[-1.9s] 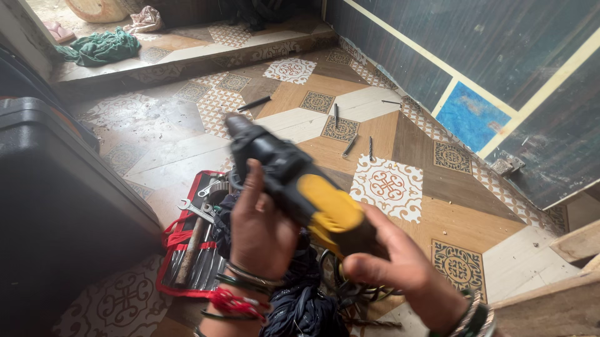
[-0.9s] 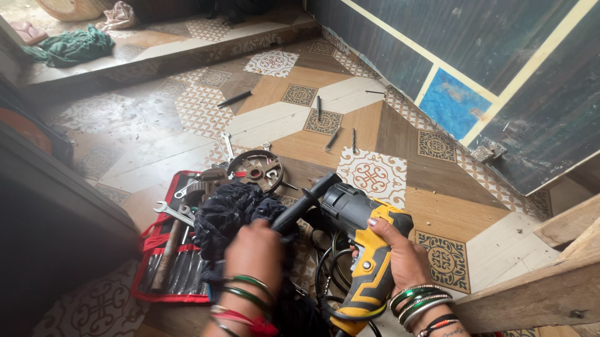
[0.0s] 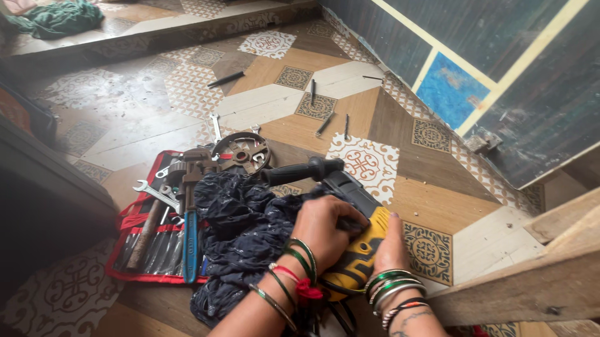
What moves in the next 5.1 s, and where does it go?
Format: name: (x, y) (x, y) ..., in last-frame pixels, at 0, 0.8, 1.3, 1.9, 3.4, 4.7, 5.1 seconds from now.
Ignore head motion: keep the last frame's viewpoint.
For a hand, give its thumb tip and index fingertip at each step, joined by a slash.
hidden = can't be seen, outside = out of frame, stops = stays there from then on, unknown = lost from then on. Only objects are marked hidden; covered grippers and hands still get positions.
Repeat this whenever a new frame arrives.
yellow and black corded power drill: (367, 217) (347, 217) (337, 202) (346, 210) (263, 250) (304, 264) (327, 264)
dark navy cloth: (244, 239) (231, 227) (249, 252) (227, 228) (220, 276) (210, 297) (230, 291)
left hand: (350, 229)/(359, 220) (343, 182)/(345, 171) (367, 245)/(375, 236) (323, 205)/(316, 188) (246, 202)/(239, 187) (285, 260)/(291, 248) (310, 255)/(314, 248)
right hand: (396, 209)/(380, 206) (327, 236)/(341, 230) (346, 233)/(354, 225) (325, 233)/(347, 226) (301, 281)/(284, 237) (351, 276)/(370, 247) (357, 258)/(366, 253)

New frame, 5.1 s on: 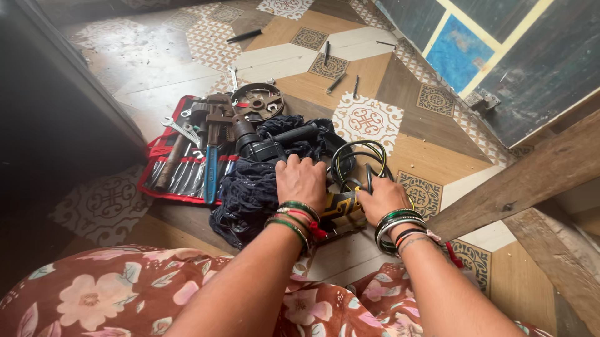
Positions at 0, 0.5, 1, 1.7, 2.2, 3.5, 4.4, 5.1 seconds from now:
yellow and black corded power drill: (333, 198) (293, 190) (333, 206) (272, 157) (267, 156) (304, 204) (314, 207) (317, 207)
dark navy cloth: (251, 195) (264, 198) (270, 178) (275, 196) (269, 199) (235, 180) stops
left hand: (318, 182)/(322, 177) (277, 119)/(271, 135) (325, 141)/(326, 154) (352, 208)/(365, 191) (349, 185)/(351, 181) (287, 173)/(298, 156) (300, 183)/(307, 171) (302, 181)/(308, 168)
right hand: (359, 193)/(368, 192) (363, 190)/(371, 195) (371, 198)/(364, 197) (377, 200)/(372, 192) (378, 204)/(371, 197) (360, 196)/(369, 190) stops

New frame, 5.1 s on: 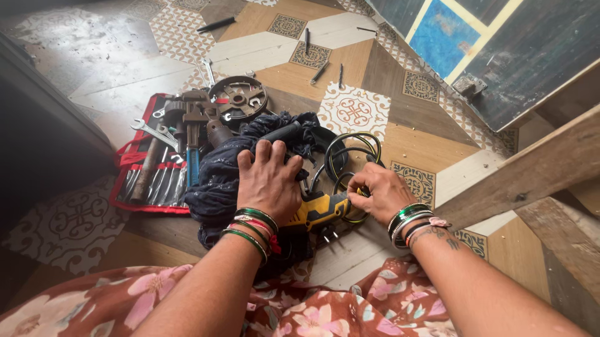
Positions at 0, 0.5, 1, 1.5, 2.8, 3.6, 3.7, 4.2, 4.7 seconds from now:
yellow and black corded power drill: (307, 208) (237, 152) (270, 202) (261, 187) (259, 183) (262, 188) (260, 189) (259, 189) (251, 180)
dark navy cloth: (219, 187) (238, 199) (195, 175) (225, 203) (222, 201) (190, 176) (193, 171) (221, 216) (203, 202)
left hand: (291, 183)/(296, 167) (324, 210)/(330, 196) (255, 164)/(257, 143) (226, 114)/(226, 108) (213, 106)/(211, 101) (238, 130)/(241, 122) (237, 125)/(242, 119) (187, 174)/(186, 157) (158, 143)/(148, 138)
right hand: (351, 196)/(355, 192) (345, 198)/(332, 186) (274, 181)/(279, 174) (270, 172)/(282, 178) (270, 170)/(280, 176) (270, 172)/(279, 176) (270, 173)/(279, 177) (268, 176)/(278, 172) (232, 210)/(276, 174)

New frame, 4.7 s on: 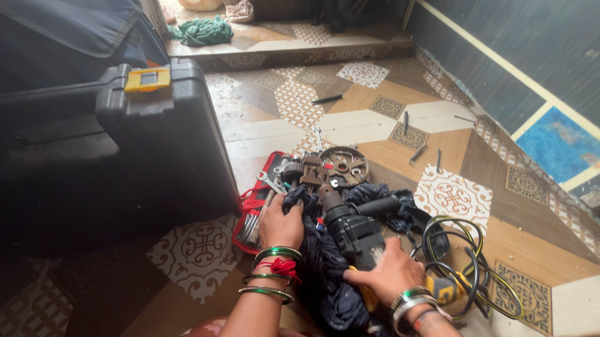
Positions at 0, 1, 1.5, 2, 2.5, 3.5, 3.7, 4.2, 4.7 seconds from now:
yellow and black corded power drill: (367, 251) (398, 226) (435, 204) (450, 242) (454, 255) (441, 240) (456, 237) (446, 233) (443, 231)
dark navy cloth: (323, 262) (366, 203) (347, 215) (350, 224) (365, 241) (373, 259) (373, 246) (360, 238) (340, 217)
left hand: (300, 202)/(289, 195) (372, 169)/(367, 156) (408, 195)/(406, 175) (404, 200)/(400, 183) (468, 222)/(466, 214) (443, 272)/(461, 249) (444, 222)/(452, 201) (426, 222)/(445, 214) (414, 174)/(396, 185)
right hand: (348, 277)/(390, 250) (405, 220)/(392, 226) (438, 209)/(440, 190) (469, 229)/(464, 237) (476, 241)/(463, 239) (471, 240)/(465, 252) (445, 239)/(465, 244) (429, 251)/(466, 243) (422, 240)/(465, 242)

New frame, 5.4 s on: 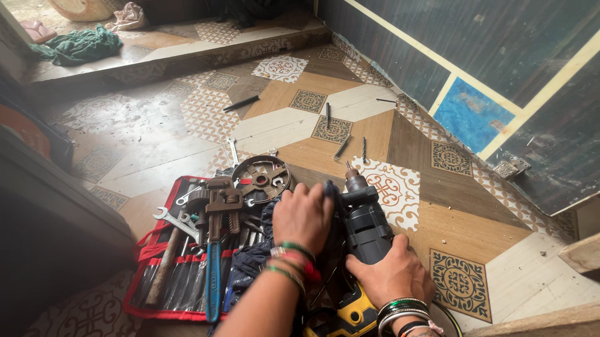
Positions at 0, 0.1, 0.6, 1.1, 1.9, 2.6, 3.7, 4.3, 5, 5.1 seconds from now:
yellow and black corded power drill: (370, 242) (372, 243) (383, 242) (376, 240) (376, 240) (375, 242) (356, 244) stops
dark navy cloth: (255, 257) (286, 247) (296, 240) (293, 231) (296, 225) (297, 220) (227, 261) (264, 272) (248, 265) (229, 260)
left hand: (329, 200)/(319, 197) (322, 187)/(318, 192) (390, 192)/(380, 164) (367, 202)/(376, 190) (373, 198)/(374, 182) (356, 189)/(359, 183) (147, 172)/(142, 167) (279, 290)/(279, 234) (300, 219)/(301, 200) (311, 214)/(310, 200)
right hand: (350, 260)/(396, 248) (351, 261)/(397, 246) (356, 251)/(401, 246) (355, 260)/(402, 244) (353, 260)/(401, 243) (358, 268)/(397, 241) (346, 270)/(368, 221) (348, 270)/(370, 224) (355, 280)/(364, 221) (354, 277)/(364, 218)

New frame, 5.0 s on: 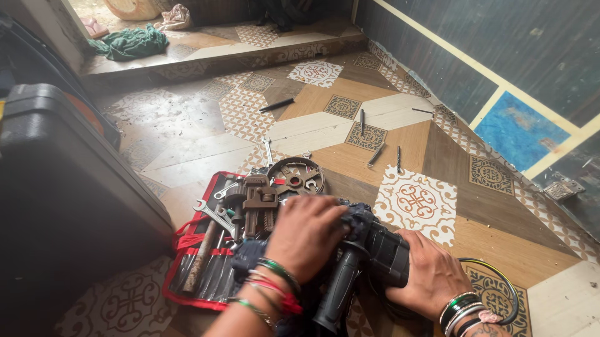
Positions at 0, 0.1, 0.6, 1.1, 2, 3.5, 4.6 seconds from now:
yellow and black corded power drill: (386, 257) (388, 255) (388, 256) (382, 282) (376, 277) (382, 279) (384, 280)
dark navy cloth: (291, 262) (270, 255) (311, 261) (260, 294) (262, 308) stops
left hand: (341, 222)/(343, 203) (350, 217)/(349, 203) (318, 183)/(308, 199) (188, 184)/(189, 198) (241, 253)/(247, 242) (291, 242)/(281, 247) (301, 241)/(293, 250)
right hand: (389, 289)/(400, 229) (387, 286)/(401, 227) (387, 284)/(394, 225) (357, 275)/(360, 239) (297, 264)/(305, 239) (304, 269)/(312, 242) (306, 270)/(311, 243)

